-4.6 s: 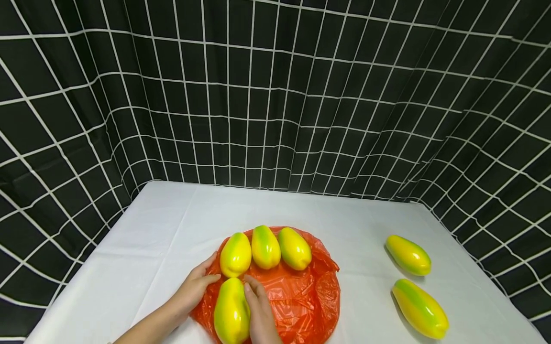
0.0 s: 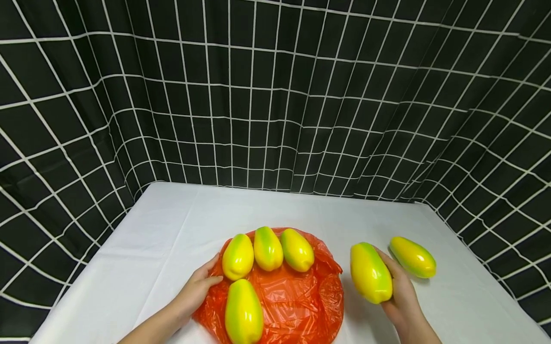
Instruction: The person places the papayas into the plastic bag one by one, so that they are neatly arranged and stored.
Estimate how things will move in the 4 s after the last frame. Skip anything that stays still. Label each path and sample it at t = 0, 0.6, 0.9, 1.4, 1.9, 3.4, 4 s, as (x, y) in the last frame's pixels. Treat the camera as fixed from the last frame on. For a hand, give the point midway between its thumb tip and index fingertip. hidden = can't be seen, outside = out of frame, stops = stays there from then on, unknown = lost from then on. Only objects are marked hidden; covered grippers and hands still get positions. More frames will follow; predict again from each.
yellow-green papaya: (370, 272) (320, 276) (297, 283) (277, 298) stops
right hand: (384, 249) (332, 248) (306, 253) (285, 266) (279, 271) (281, 268) (299, 258)

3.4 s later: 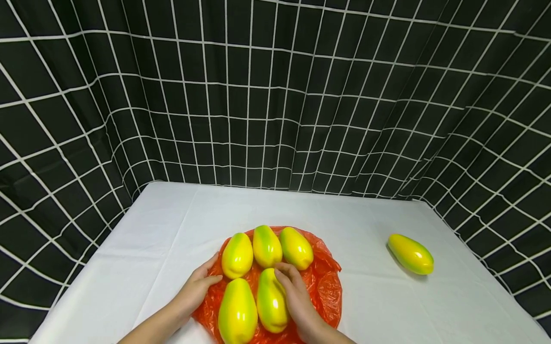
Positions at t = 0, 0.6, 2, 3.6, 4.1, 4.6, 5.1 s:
yellow-green papaya: (411, 254) (411, 254) (409, 255) hidden hidden (404, 258) (377, 261)
right hand: (280, 267) (298, 257) (404, 228) unknown

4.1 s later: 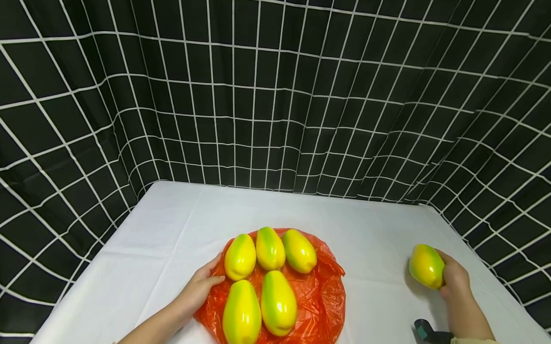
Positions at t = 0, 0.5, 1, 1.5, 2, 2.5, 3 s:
yellow-green papaya: hidden (410, 263) (382, 266) (349, 278) (323, 294) (314, 303) (311, 304)

